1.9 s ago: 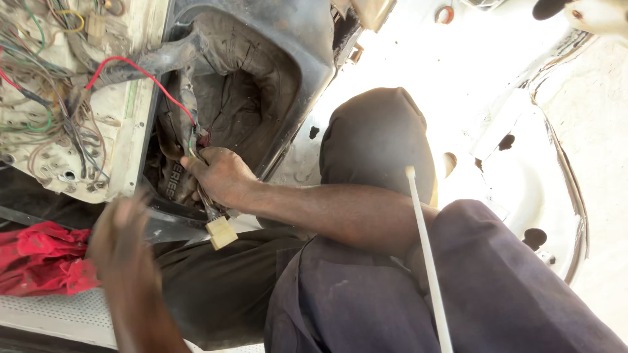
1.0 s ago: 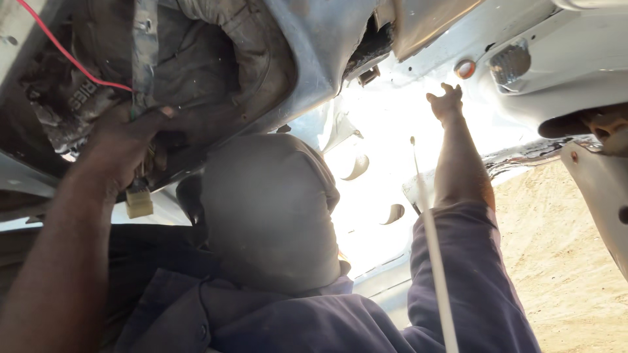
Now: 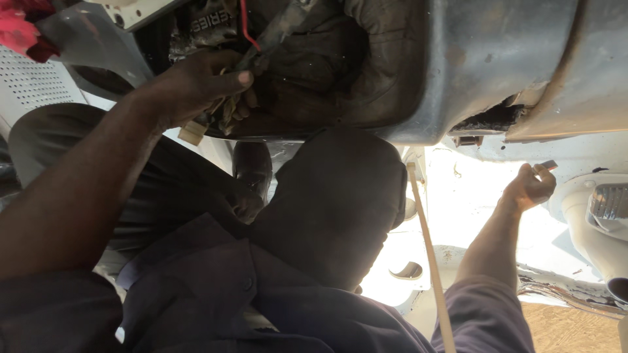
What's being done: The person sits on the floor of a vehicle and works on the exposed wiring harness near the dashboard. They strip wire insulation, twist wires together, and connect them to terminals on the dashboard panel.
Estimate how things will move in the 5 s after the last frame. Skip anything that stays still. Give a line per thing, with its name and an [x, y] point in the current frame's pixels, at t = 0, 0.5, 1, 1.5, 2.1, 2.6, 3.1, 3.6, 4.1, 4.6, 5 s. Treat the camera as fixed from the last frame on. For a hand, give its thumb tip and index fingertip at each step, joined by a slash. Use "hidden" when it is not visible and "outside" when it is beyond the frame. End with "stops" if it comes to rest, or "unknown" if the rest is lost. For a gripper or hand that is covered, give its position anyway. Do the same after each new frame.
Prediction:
wiring harness with cream connectors: [240, 74] [259, 109] [262, 131] [254, 127] [256, 129] [285, 116] [275, 115] [272, 96] [270, 115] [270, 122] [247, 109]
black tape roll with orange core: [545, 168] [457, 129] [310, 135] [208, 138] [174, 121] [199, 84] [250, 64] [232, 69] [234, 80] [231, 95] [206, 68]
red wire: [245, 27] [240, 66] [220, 45] [211, 44] [199, 49] [235, 35] [232, 37] [250, 35] [249, 56] [249, 72] [238, 67]
left hand: [252, 77]/[251, 74] [249, 112]/[271, 122] [264, 122]/[269, 126] [257, 142]/[266, 130] [216, 136]/[236, 127] [215, 65]/[247, 50] [273, 63]/[284, 75] [269, 92]/[283, 70] [269, 103]/[283, 83] [266, 115]/[286, 99] [252, 88]/[263, 79]
right hand: [527, 166]/[535, 165] [476, 150]/[477, 150] [259, 116]/[257, 108] [236, 111]/[261, 112] [266, 117]/[279, 121] [278, 112]/[282, 125] [270, 108]/[273, 118] [256, 96]/[285, 75] [287, 81]/[282, 86] [377, 66]/[375, 61] [298, 112]/[294, 96]

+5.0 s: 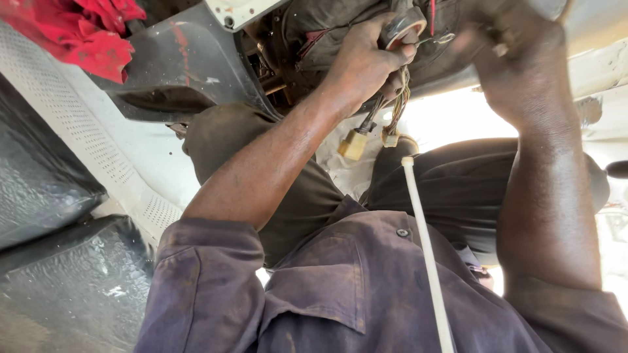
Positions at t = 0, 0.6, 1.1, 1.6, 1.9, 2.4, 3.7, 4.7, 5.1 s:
wiring harness with cream connectors: [398, 76] [394, 82] [387, 76] [383, 71] [388, 74] [390, 74] [399, 66] [410, 77] [393, 76]
black tape roll with orange core: [403, 29] [400, 17] [382, 22] [382, 6] [387, 8] [401, 12] outside [402, 76] [389, 44]
red wire: [433, 18] [424, 4] outside outside outside outside outside [426, 14] [391, 12]
left hand: [411, 51]/[415, 42] [424, 30]/[423, 37] [409, 29]/[411, 29] [403, 24]/[408, 22] [408, 23]/[410, 25] [418, 21]/[418, 29] [392, 28]/[381, 26] [404, 97]/[394, 78] [397, 70]/[377, 64]
right hand: [475, 43]/[474, 29] [441, 30]/[430, 60] [551, 8]/outside [434, 51]/[443, 41] [415, 30]/[425, 29] [416, 36]/[405, 53] [427, 25]/[420, 31] [429, 53]/[420, 53] [414, 63]/[408, 53]

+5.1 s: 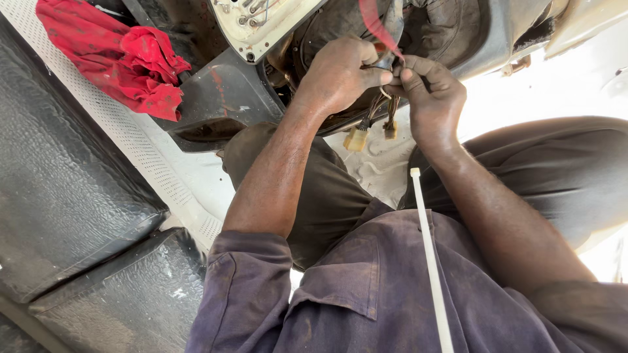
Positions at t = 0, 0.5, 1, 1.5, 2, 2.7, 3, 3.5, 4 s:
wiring harness with cream connectors: [390, 83] [387, 86] [384, 85] [383, 87] [379, 87] [381, 88] [374, 88] [387, 91] [390, 99]
black tape roll with orange core: [381, 56] [381, 45] [387, 38] [386, 47] [380, 53] [379, 53] [375, 56] [402, 35] [389, 64]
red wire: [377, 27] [392, 30] [402, 30] [395, 32] [370, 42] [389, 32] [387, 32] [380, 25] [387, 26]
left hand: [392, 77]/[373, 75] [393, 67]/[385, 43] [399, 65]/[395, 45] [396, 75]/[390, 59] [383, 79]/[383, 67] [385, 72]/[368, 64] [386, 71]/[363, 68] [415, 61]/[391, 32] [400, 88]/[392, 69]
right hand: [407, 68]/[402, 60] [402, 72]/[399, 56] [408, 59]/[403, 62] [405, 61]/[408, 45] [409, 62]/[413, 61] [389, 67]/[398, 67] [382, 67]/[386, 58] [394, 63]/[388, 67] [400, 48]/[397, 55]

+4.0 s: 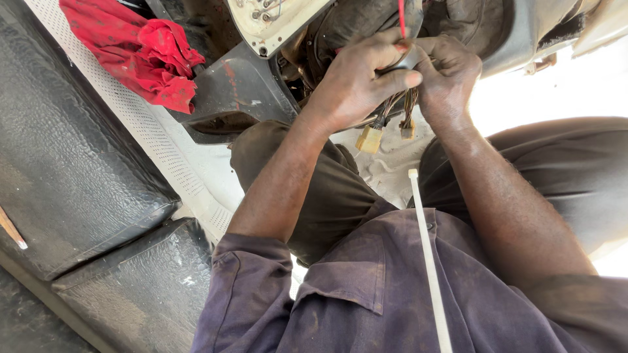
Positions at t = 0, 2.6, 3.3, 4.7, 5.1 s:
wiring harness with cream connectors: [402, 93] [402, 65] [401, 64] [406, 73] [402, 74]
black tape roll with orange core: [402, 57] [406, 30] [417, 38] [419, 38] [403, 37]
red wire: [401, 18] outside outside [401, 0] [372, 9]
left hand: [412, 82]/[406, 62] outside [408, 47]/[407, 29] [429, 52]/[418, 15] [422, 70]/[401, 51]
right hand: [414, 41]/[410, 48] [405, 47]/[403, 51] [430, 32]/[424, 41] [424, 26]/[426, 31] [414, 39]/[410, 27]

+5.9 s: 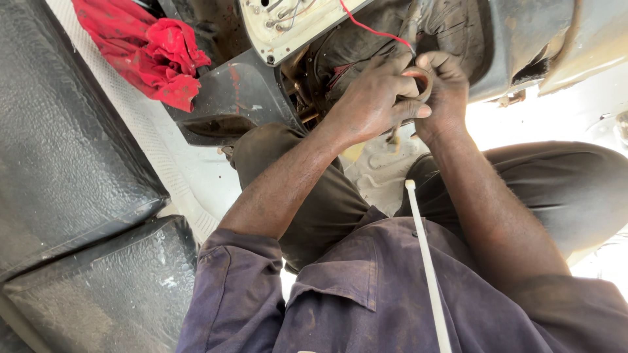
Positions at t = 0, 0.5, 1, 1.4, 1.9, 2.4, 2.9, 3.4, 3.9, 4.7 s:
wiring harness with cream connectors: [406, 88] [395, 74] [394, 92] [403, 89] [406, 89] [396, 87] [400, 79] [396, 84] [392, 84] [405, 79]
black tape roll with orange core: [416, 84] [421, 69] [394, 56] [392, 62] [415, 47] hidden hidden hidden hidden [397, 44]
red wire: [371, 30] [358, 9] [364, 27] [344, 33] [364, 40] [356, 40] [376, 34] [392, 28] [416, 43] [373, 14]
left hand: [424, 120]/[411, 99] [417, 73]/[408, 66] [393, 68]/[385, 61] [404, 69]/[401, 67] [408, 54]/[396, 45] [401, 88]/[390, 72] [411, 88]/[400, 74] [414, 56]/[396, 77] [410, 17]/[411, 37] [405, 47]/[383, 43]
right hand: [422, 58]/[418, 61] [396, 80]/[410, 59] [407, 67]/[409, 46] [408, 68]/[405, 65] [422, 56]/[408, 70] [398, 71]/[402, 61] [411, 64]/[414, 68] [432, 48]/[428, 59] [429, 53]/[378, 73] [404, 58]/[395, 64]

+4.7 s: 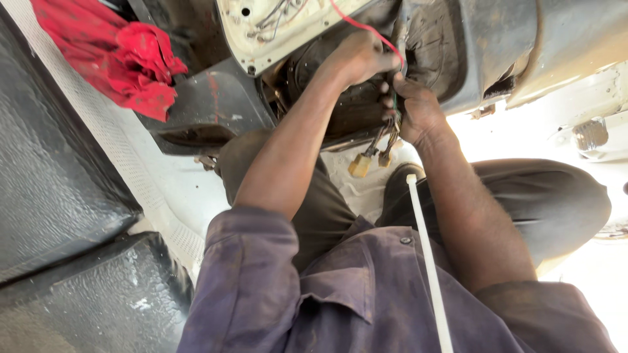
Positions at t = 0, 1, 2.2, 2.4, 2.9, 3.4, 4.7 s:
wiring harness with cream connectors: [397, 93] [406, 90] [399, 106] [400, 105] [401, 107] [404, 105] [465, 81]
black tape roll with orange core: [389, 59] [374, 78] hidden hidden [388, 97] [396, 92] [434, 75]
red wire: [368, 28] [362, 35] [370, 50] [370, 52] [369, 49] [375, 48] [391, 18]
left hand: [396, 62]/[375, 57] [377, 100]/[378, 70] [388, 100]/[391, 91] [392, 101]/[391, 97] [403, 80]/[389, 89] [410, 80]/[388, 92] [438, 50]/[435, 74]
right hand: [397, 72]/[388, 78] [389, 79]/[393, 89] [403, 92]/[395, 93] [405, 95]/[397, 95] [409, 91]/[398, 93] [402, 97]/[399, 109] [459, 69]/[446, 83]

